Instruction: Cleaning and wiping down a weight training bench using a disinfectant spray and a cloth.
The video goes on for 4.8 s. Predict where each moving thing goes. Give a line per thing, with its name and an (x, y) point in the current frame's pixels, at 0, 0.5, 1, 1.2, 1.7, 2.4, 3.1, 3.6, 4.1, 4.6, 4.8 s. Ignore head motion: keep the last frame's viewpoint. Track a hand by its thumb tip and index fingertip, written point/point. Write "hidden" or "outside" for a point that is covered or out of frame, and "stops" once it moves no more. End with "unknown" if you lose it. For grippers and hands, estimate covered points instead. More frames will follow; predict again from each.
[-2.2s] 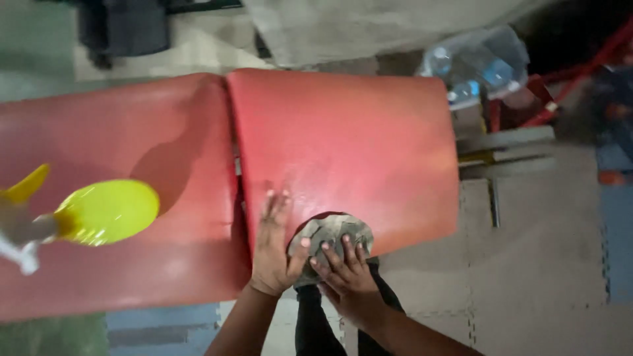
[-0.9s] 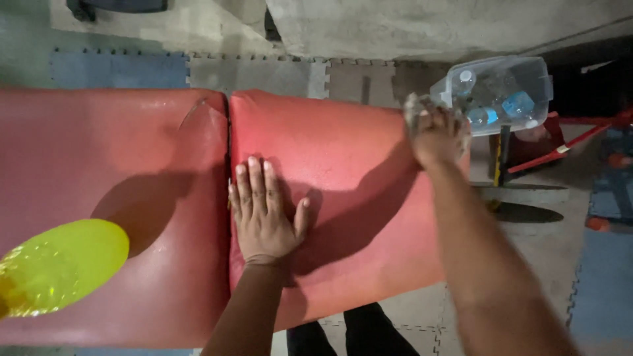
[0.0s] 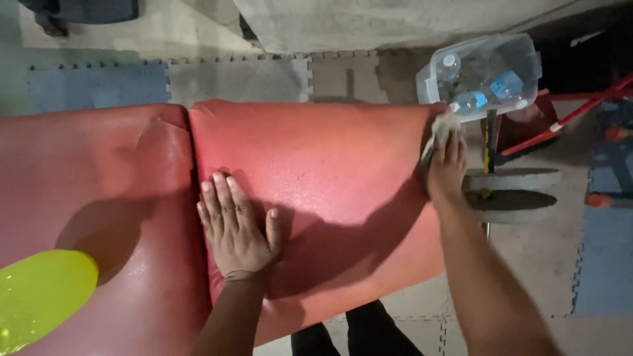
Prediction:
round gray cleaning cloth: (441, 140) (299, 188) (419, 238) (344, 274) (305, 134) (256, 162) (259, 276) (318, 179) outside (78, 350) outside
left hand: (276, 211)/(233, 179) (262, 215)/(229, 182) (254, 209)/(222, 175) (243, 218)/(215, 181) (215, 300)/(181, 269) (208, 286)/(170, 261) (201, 286)/(162, 262) (203, 294)/(161, 271) outside outside outside
right hand: (436, 153)/(439, 138) (276, 221)/(273, 188) (397, 255)/(408, 229) (332, 311)/(327, 284) (272, 155)/(277, 118) (235, 201)/(232, 168) (251, 321)/(233, 292) (311, 202)/(307, 167) outside outside outside

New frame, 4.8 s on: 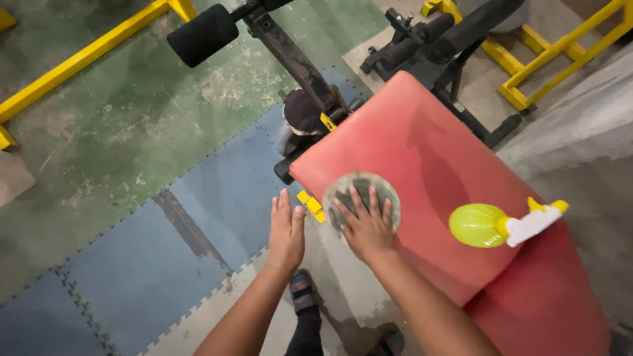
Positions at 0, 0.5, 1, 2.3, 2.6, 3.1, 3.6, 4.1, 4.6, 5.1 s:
round gray cleaning cloth: (361, 206) (348, 185) (384, 183) (387, 145) (364, 180) (441, 166) (406, 236) (474, 199) (451, 153) (420, 211)
left hand: (300, 208)/(288, 191) (293, 183)/(296, 177) (335, 175)/(330, 162) (340, 106)/(344, 125) (330, 123)/(333, 136) (367, 129)/(363, 132) (423, 176)/(430, 150) (411, 183)/(421, 157) (405, 180)/(415, 159) (406, 173)/(419, 153)
right hand: (344, 228)/(337, 203) (333, 212)/(328, 186) (364, 190)/(368, 168) (365, 154)/(374, 137) (340, 183)/(349, 167) (419, 160)/(446, 155) (370, 228)/(412, 225) (450, 184)/(480, 185) (439, 139)/(449, 137) (394, 211)/(412, 197)

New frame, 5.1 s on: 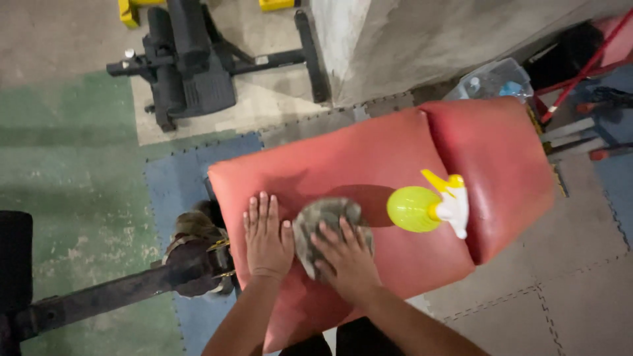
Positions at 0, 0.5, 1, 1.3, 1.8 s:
round gray cleaning cloth: (332, 235) (378, 280) (423, 226) (407, 171) (387, 231)
yellow spray bottle with white trigger head: (425, 209) (425, 209) (383, 198) (333, 191) (341, 200)
left hand: (286, 225)/(272, 198) (419, 241)/(382, 184) (388, 222)/(367, 178) (350, 213)/(318, 177) (350, 222)/(323, 181)
right hand: (318, 263)/(314, 236) (358, 297)/(354, 277) (401, 242)/(411, 217) (383, 182)/(394, 157) (378, 255)/(370, 232)

